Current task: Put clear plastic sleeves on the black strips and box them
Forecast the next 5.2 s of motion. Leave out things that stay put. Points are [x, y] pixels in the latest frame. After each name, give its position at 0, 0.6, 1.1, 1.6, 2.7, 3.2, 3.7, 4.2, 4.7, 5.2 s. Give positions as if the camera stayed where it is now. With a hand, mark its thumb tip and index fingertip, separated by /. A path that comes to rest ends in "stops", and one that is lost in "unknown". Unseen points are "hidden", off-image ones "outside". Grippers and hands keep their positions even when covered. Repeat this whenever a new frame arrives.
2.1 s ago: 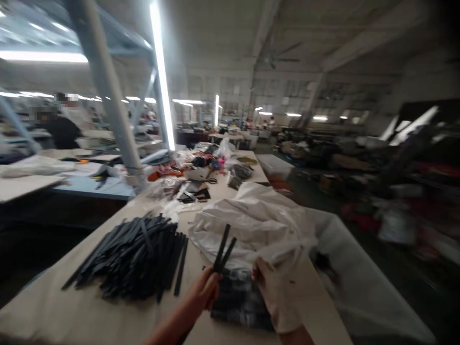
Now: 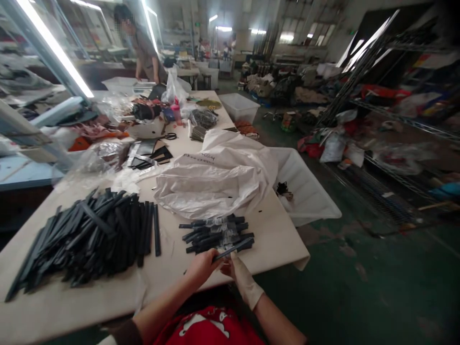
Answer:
black strip: [216, 258] [208, 202] [208, 188] [182, 218] [190, 237] [206, 241] [203, 239] [217, 226] hidden hidden
black strip: [157, 229] [157, 229] [157, 229] [157, 229] [157, 229] [157, 229] [157, 229] [157, 229] [155, 231] [188, 233]
clear plastic sleeve: hidden hidden [212, 192] [192, 217] [197, 227] [206, 242] [209, 229] [226, 224] hidden hidden
clear plastic sleeve: hidden hidden hidden hidden hidden hidden hidden [265, 195] [250, 207] [226, 203]
left hand: [219, 257]/[217, 259] [208, 203]/[208, 204] [212, 191]/[211, 196] [188, 220]/[188, 229] [185, 246]/[188, 249] [201, 249]/[200, 257] [208, 238]/[208, 245] [225, 233]/[223, 235] [162, 222]/[158, 218] [181, 231]/[183, 233]
right hand: [236, 247]/[223, 252] [229, 235]/[222, 247] [224, 215]/[216, 225] [197, 210]/[200, 217] [195, 237]/[191, 245] [219, 222]/[202, 225] [210, 233]/[205, 235] [262, 199]/[260, 198] [248, 202]/[250, 212] [224, 198]/[225, 205]

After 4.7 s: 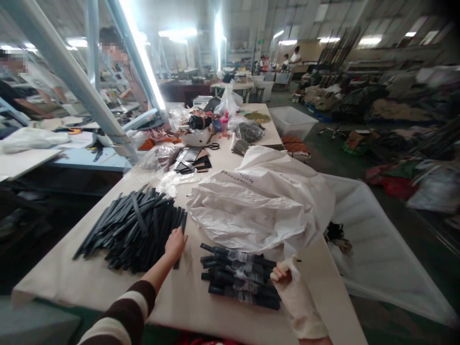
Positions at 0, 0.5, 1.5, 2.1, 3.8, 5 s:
black strip: [180, 238] [208, 258] [218, 289] [231, 287] [237, 270] hidden
clear plastic sleeve: [291, 265] [260, 250] [263, 262] [263, 279] [240, 269] hidden
clear plastic sleeve: hidden hidden hidden hidden [214, 255] [247, 248]
left hand: [188, 237]/[185, 230] [201, 263]/[204, 265] [210, 307]/[205, 319] [217, 302]/[222, 291] [218, 256]/[215, 263] [183, 252]/[184, 250]
right hand: [290, 258]/[290, 272] [259, 243]/[258, 252] [257, 263]/[254, 276] [238, 292]/[232, 295] [241, 264]/[234, 267] [246, 243]/[245, 251]

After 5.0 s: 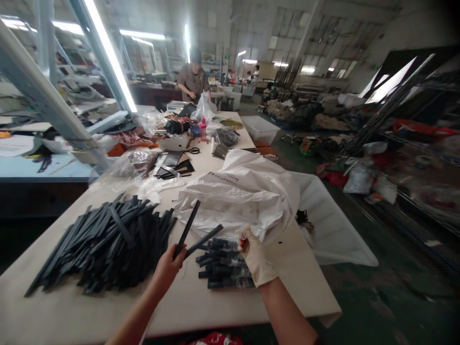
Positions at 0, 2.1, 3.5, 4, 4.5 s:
black strip: [193, 249] [238, 257] hidden hidden hidden
black strip: [183, 240] [241, 223] [226, 242] [211, 265] [193, 269]
black strip: [180, 243] [237, 226] [223, 243] [216, 262] [200, 266]
clear plastic sleeve: [245, 231] [244, 257] hidden hidden hidden
left hand: [184, 249]/[183, 249] [233, 230]/[233, 230] [230, 248]/[227, 251] [213, 271]/[214, 271] [198, 280]/[198, 280]
right hand: [244, 227]/[243, 235] [254, 251]/[244, 260] [225, 286]/[219, 287] unknown

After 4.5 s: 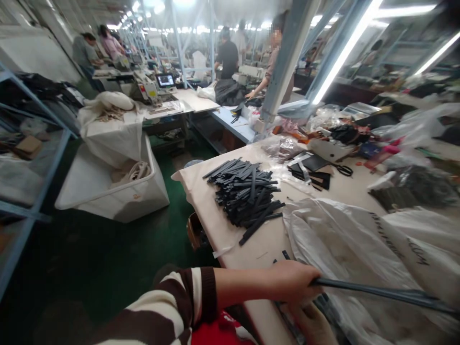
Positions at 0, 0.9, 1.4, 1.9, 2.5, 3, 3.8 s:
black strip: [334, 284] outside outside outside [367, 314] [375, 332] hidden
black strip: [334, 287] outside [377, 319] outside [356, 304] [373, 308] [417, 317]
clear plastic sleeve: hidden outside outside outside [378, 329] [376, 334] hidden
clear plastic sleeve: hidden hidden hidden hidden outside [457, 330] outside
left hand: [326, 294]/[316, 290] outside [362, 326]/[348, 311] outside [345, 307]/[342, 299] [344, 287]/[344, 291] [417, 337]/[392, 325]
right hand: [291, 300]/[294, 308] outside [394, 341]/[366, 336] outside/[375, 341] [452, 342]/[426, 329] [447, 315]/[434, 318] outside/[436, 341]

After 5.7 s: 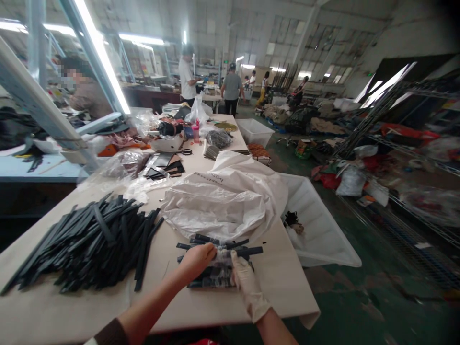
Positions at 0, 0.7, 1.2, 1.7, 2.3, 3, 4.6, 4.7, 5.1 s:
black strip: [224, 254] [204, 240] hidden hidden hidden hidden hidden hidden hidden
black strip: hidden [145, 239] [149, 244] [175, 253] [185, 265] [183, 272] [216, 259] [218, 251] [218, 241]
black strip: hidden [141, 241] [146, 247] [167, 265] [168, 270] [176, 277] [200, 263] [201, 250] [192, 256]
clear plastic sleeve: [225, 255] [208, 239] hidden hidden hidden hidden hidden hidden hidden
clear plastic sleeve: hidden [230, 232] [210, 235] [196, 255] [213, 251] [230, 246] [222, 257] [225, 252] [219, 241]
left hand: [214, 249]/[212, 257] [146, 234]/[148, 232] [152, 238]/[153, 237] [183, 263]/[184, 262] [175, 278]/[175, 279] [176, 285]/[174, 288] [213, 263]/[213, 263] [213, 258]/[215, 257] [203, 254]/[206, 249]

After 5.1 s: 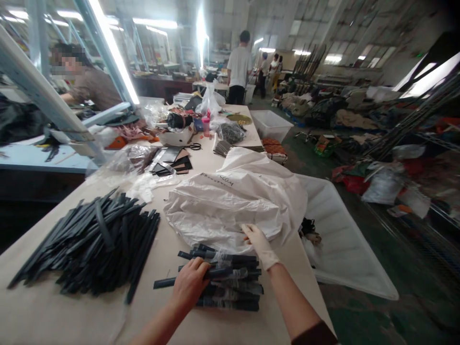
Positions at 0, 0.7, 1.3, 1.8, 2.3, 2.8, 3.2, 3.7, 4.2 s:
black strip: [193, 278] [195, 260] outside outside [204, 321] [215, 330] [218, 265] hidden hidden
clear plastic sleeve: [244, 228] [206, 280] [226, 278] [217, 304] [234, 302] [216, 330] [228, 266] hidden hidden
clear plastic sleeve: hidden hidden hidden hidden hidden hidden hidden [229, 213] [208, 255]
left hand: [206, 277]/[210, 271] [210, 258]/[208, 264] [197, 341]/outside outside [184, 329]/[194, 302] [209, 334]/outside [217, 273]/[224, 263] [235, 218]/[233, 218] [197, 262]/[202, 254]
right hand: [242, 227]/[241, 231] [199, 293]/[200, 297] [224, 281]/[224, 290] [205, 305]/[202, 300] [202, 328]/[199, 326] [246, 308]/[225, 293] [242, 268]/[230, 272] [246, 257]/[234, 263] unknown

